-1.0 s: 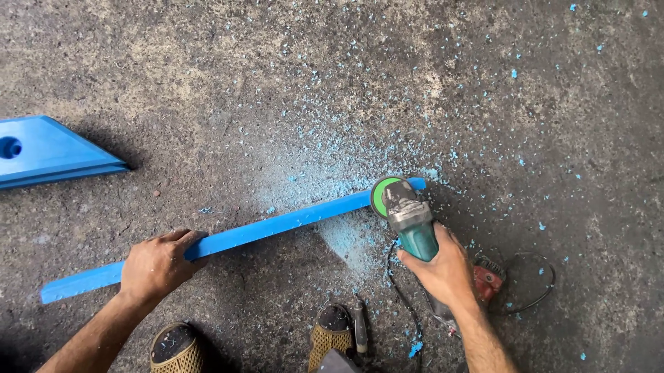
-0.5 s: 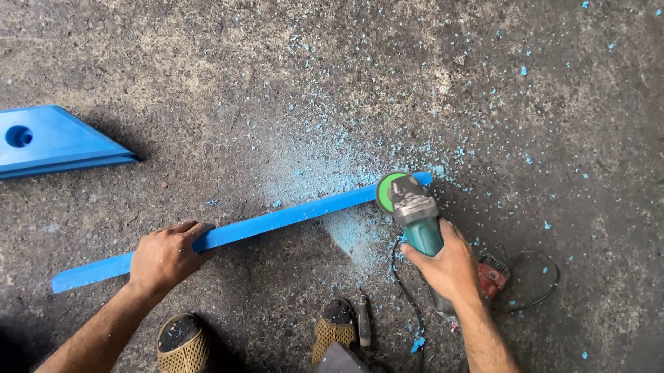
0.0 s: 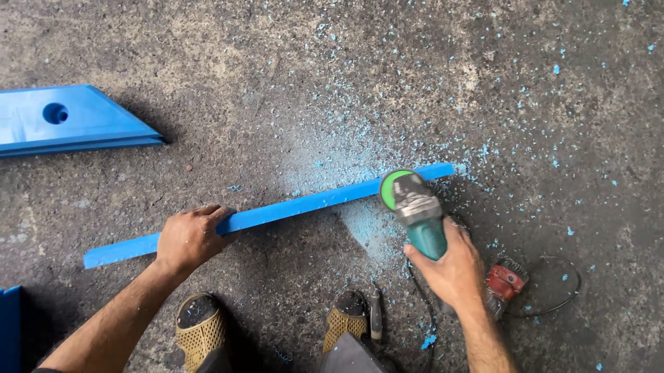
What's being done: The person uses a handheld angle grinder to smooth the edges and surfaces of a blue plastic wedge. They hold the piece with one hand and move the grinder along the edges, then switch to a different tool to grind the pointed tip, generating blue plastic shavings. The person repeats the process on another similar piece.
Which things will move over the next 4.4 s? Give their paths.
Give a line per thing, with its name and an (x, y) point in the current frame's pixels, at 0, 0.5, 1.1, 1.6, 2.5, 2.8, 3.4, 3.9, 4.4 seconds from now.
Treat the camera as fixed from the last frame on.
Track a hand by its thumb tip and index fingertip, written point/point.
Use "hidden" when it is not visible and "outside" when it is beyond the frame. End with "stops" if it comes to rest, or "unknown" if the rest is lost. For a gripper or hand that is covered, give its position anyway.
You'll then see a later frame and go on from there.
long blue plastic wedge: (282, 210) (279, 216) (275, 218) (269, 221) (282, 221) (321, 216) (349, 206) (343, 211) (341, 208)
teal angle grinder with green disc: (423, 223) (365, 241) (356, 245) (326, 254) (412, 264) (398, 269) (352, 256) (313, 263) (323, 259)
left hand: (230, 240)/(231, 213) (226, 241)/(225, 217) (218, 241)/(224, 221) (215, 241)/(221, 223) (116, 273)/(108, 249) (174, 251)/(169, 233) (206, 252)/(206, 228) (201, 250)/(202, 227) (200, 252)/(200, 229)
right hand: (410, 251)/(445, 220) (364, 267)/(396, 225) (347, 276)/(378, 229) (321, 285)/(351, 233) (399, 296)/(411, 262) (387, 295)/(412, 255) (347, 285)/(382, 239) (312, 289)/(343, 233) (317, 289)/(342, 231)

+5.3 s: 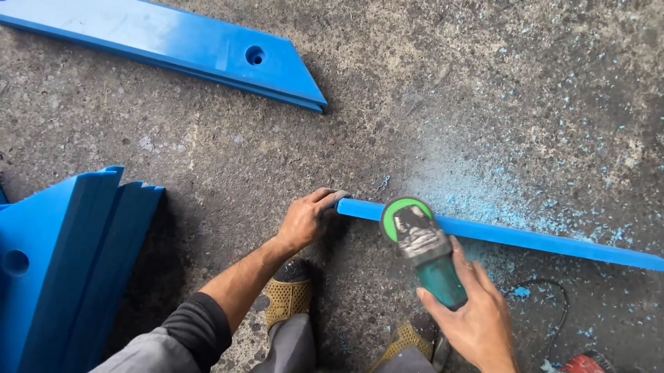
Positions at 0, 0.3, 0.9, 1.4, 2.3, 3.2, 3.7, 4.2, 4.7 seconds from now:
long blue plastic wedge: (498, 235) (495, 233) (502, 237) (486, 221) (444, 193) (443, 191) (431, 186) (433, 184) (465, 194)
teal angle grinder with green disc: (434, 265) (385, 251) (395, 247) (514, 335) (479, 314) (499, 263) (591, 263) (544, 293) (527, 305)
left hand: (335, 213)/(344, 193) (332, 210)/(342, 190) (334, 210)/(345, 190) (350, 212)/(346, 192) (309, 183)/(311, 191) (303, 180)/(317, 181) (298, 173)/(313, 177) (303, 170)/(308, 172) (392, 205)/(385, 168)
right hand: (413, 292)/(446, 234) (382, 280)/(408, 215) (386, 280)/(420, 220) (494, 357)/(499, 333) (459, 324)/(470, 313) (475, 269)/(484, 264) (572, 262)/(572, 258) (536, 293)/(535, 285) (518, 309)/(513, 294)

